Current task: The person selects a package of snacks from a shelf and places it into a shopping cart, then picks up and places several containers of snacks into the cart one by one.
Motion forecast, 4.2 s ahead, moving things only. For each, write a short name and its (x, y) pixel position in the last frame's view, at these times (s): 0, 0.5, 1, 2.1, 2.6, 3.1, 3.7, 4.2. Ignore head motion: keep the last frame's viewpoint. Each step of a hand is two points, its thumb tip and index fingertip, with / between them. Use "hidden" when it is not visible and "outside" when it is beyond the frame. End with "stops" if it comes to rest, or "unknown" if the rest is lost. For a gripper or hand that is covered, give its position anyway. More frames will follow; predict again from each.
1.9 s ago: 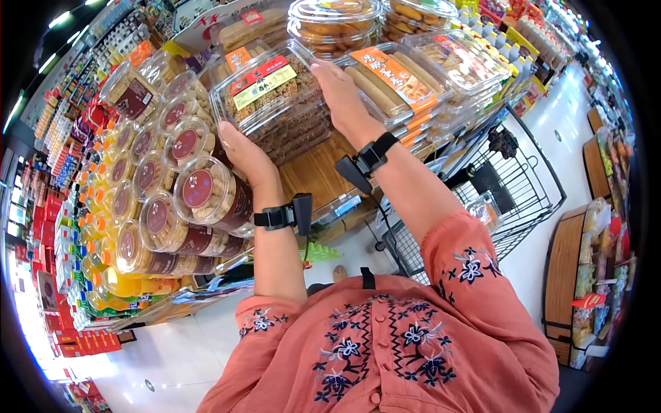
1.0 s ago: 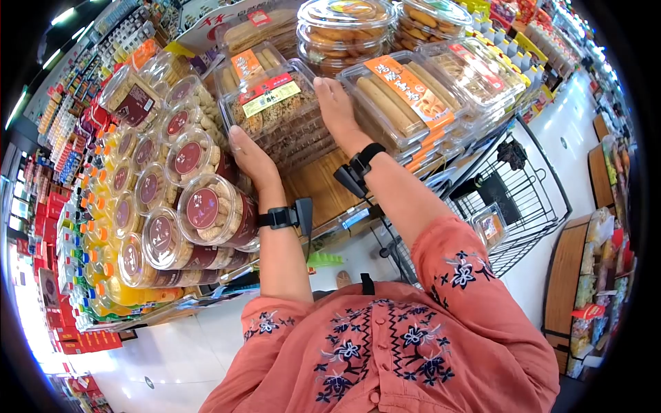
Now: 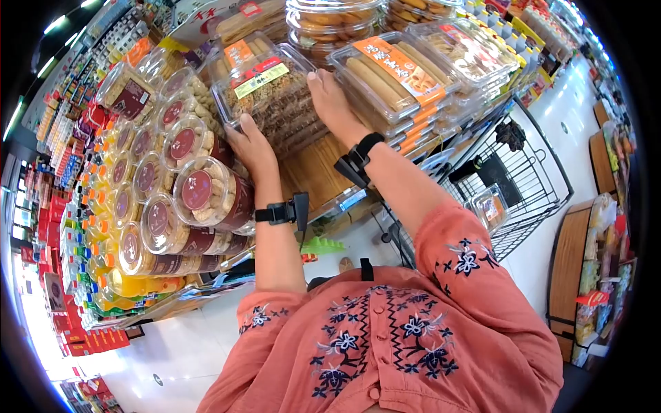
clear sesame pastry box with orange label: (490, 209) (490, 209) (490, 209) (490, 209) (489, 206) (499, 210) (493, 222) (477, 215)
left hand: (244, 116)/(231, 119) (319, 144)/(315, 142) (310, 137)/(309, 144) (424, 213)/(417, 216) (445, 224)/(436, 228) (449, 222)/(441, 226) (460, 177)/(453, 183) (447, 192)/(443, 191)
right hand: (310, 75)/(314, 73) (366, 151)/(362, 144) (385, 179)/(379, 169) (474, 232)/(471, 234) (476, 222)/(474, 227) (487, 224)/(487, 229) (508, 233)/(509, 238) (503, 211)/(494, 209)

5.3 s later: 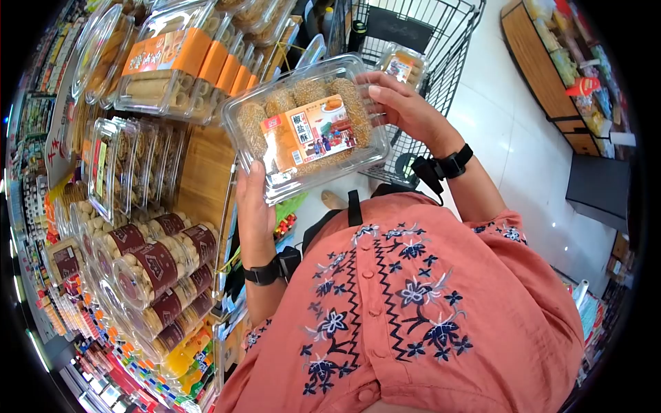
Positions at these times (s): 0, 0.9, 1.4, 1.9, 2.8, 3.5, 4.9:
clear sesame pastry box with orange label: (307, 128) (209, 203) (181, 211) (196, 186) (206, 173) (204, 171) (197, 181)
left hand: (251, 163)/(261, 145) (192, 237)/(208, 216) (178, 251)/(194, 232) (181, 228)/(193, 214) (195, 212)/(199, 209) (200, 214)/(197, 215) (374, 69)/(365, 72)
right hand: (374, 88)/(357, 84) (221, 179)/(203, 172) (166, 189)/(161, 190) (204, 165)/(206, 148) (226, 152)/(227, 137) (229, 150)/(225, 138) (411, 86)/(409, 91)

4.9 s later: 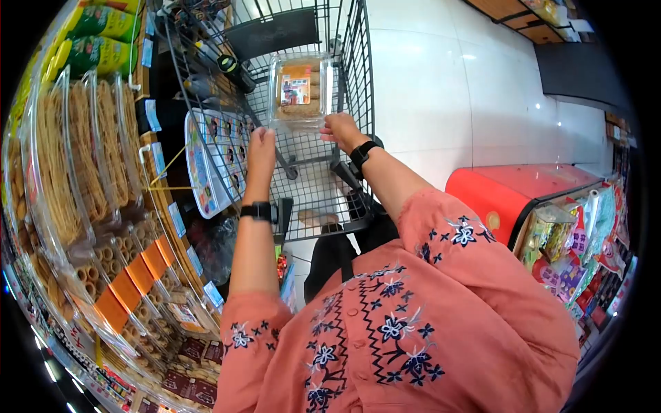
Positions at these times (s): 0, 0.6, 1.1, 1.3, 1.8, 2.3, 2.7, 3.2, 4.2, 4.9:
clear sesame pastry box with orange label: (299, 90) (299, 86) (291, 130) (290, 165) (249, 271) (224, 340) (228, 389) (235, 409) outside outside
left hand: (270, 130)/(264, 129) (266, 103)/(271, 111) (220, 125)/(240, 118) (218, 165)/(234, 144) (197, 278)/(193, 238) (195, 342)/(182, 305) (208, 375)/(191, 344) (221, 394)/(205, 371) (225, 405)/(210, 386) (239, 409)/(224, 387)
right hand: (323, 116)/(324, 118) (319, 105)/(323, 108) (354, 123)/(348, 125) (362, 129)/(354, 133) (316, 175)/(307, 173) (249, 240)/(255, 227) (228, 324)/(239, 304) (223, 367)/(228, 349) (209, 385)/(206, 369) (180, 401)/(188, 390)

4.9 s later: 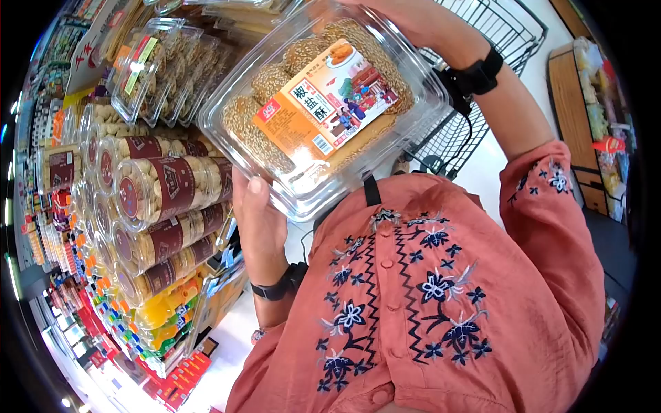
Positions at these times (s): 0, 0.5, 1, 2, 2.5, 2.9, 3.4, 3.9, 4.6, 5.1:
clear sesame pastry box with orange label: (322, 105) (333, 101) (320, 110) (261, 104) (250, 105) (246, 108) (249, 109) (248, 106) (228, 97) (238, 99)
left hand: (252, 176)/(252, 145) (280, 187)/(276, 145) (266, 178)/(271, 148) (215, 159)/(219, 144) (210, 155)/(212, 139) (212, 154)/(212, 143) (216, 152)/(216, 142) (215, 151)/(222, 143) (210, 144)/(215, 139) (217, 141)/(218, 140)
right hand: outside/(339, 13) outside/(334, 8) (321, 11)/(336, 30) (318, 50)/(299, 44) (308, 54)/(290, 45) (298, 61)/(282, 52) (293, 62)/(281, 54) (288, 59)/(278, 51) (264, 58)/(260, 48) (276, 71)/(269, 59)

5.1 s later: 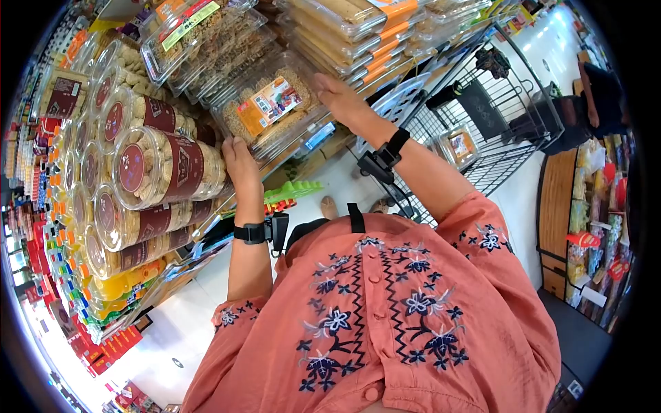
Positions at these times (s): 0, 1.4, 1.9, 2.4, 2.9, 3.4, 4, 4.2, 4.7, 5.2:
clear sesame pastry box with orange label: (460, 146) (460, 146) (460, 146) (449, 149) (463, 140) (478, 137) (475, 133) (464, 136) (455, 138) (443, 149)
left hand: (235, 138)/(233, 135) (349, 150)/(342, 150) (384, 130)/(372, 138) (401, 123)/(388, 133) (405, 122)/(392, 130) (415, 127)/(403, 134) (453, 111)/(446, 117) (457, 118)/(457, 119) (451, 123)/(448, 116) (431, 140)/(431, 132)
right hand: (317, 93)/(313, 78) (453, 126)/(449, 125) (460, 166)/(458, 169) (443, 172)/(444, 174) (466, 152)/(461, 154) (484, 161)/(479, 158) (496, 172)/(498, 178) (486, 177)/(490, 183) (482, 186)/(482, 182) (490, 187)/(483, 159)

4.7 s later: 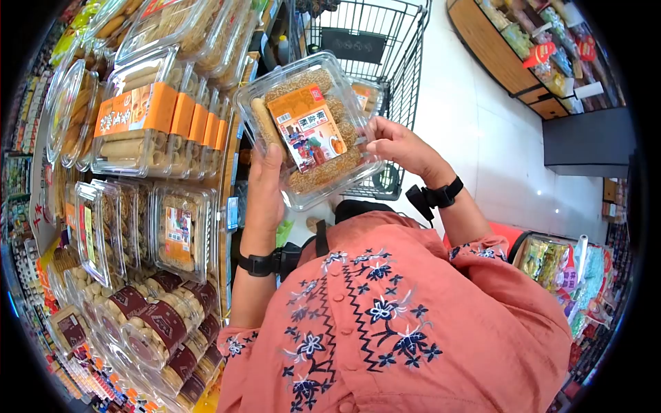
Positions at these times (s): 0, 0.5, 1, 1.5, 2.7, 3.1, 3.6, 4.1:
clear sesame pastry box with orange label: (308, 130) (296, 168) (262, 208) (211, 264) (190, 255) (186, 258) (183, 258) (180, 264)
left hand: (271, 145)/(278, 127) (254, 192)/(265, 168) (217, 252)/(234, 221) (207, 311)/(207, 280) (187, 311)/(186, 286) (188, 311)/(185, 288) (185, 314)/(183, 289) (191, 318)/(184, 296)
right hand: (370, 146)/(369, 140) (358, 159)/(338, 131) (291, 154)/(268, 149) (204, 186)/(200, 199) (185, 200)/(180, 192) (176, 204)/(170, 198) (173, 201)/(168, 194) (157, 210)/(153, 203)

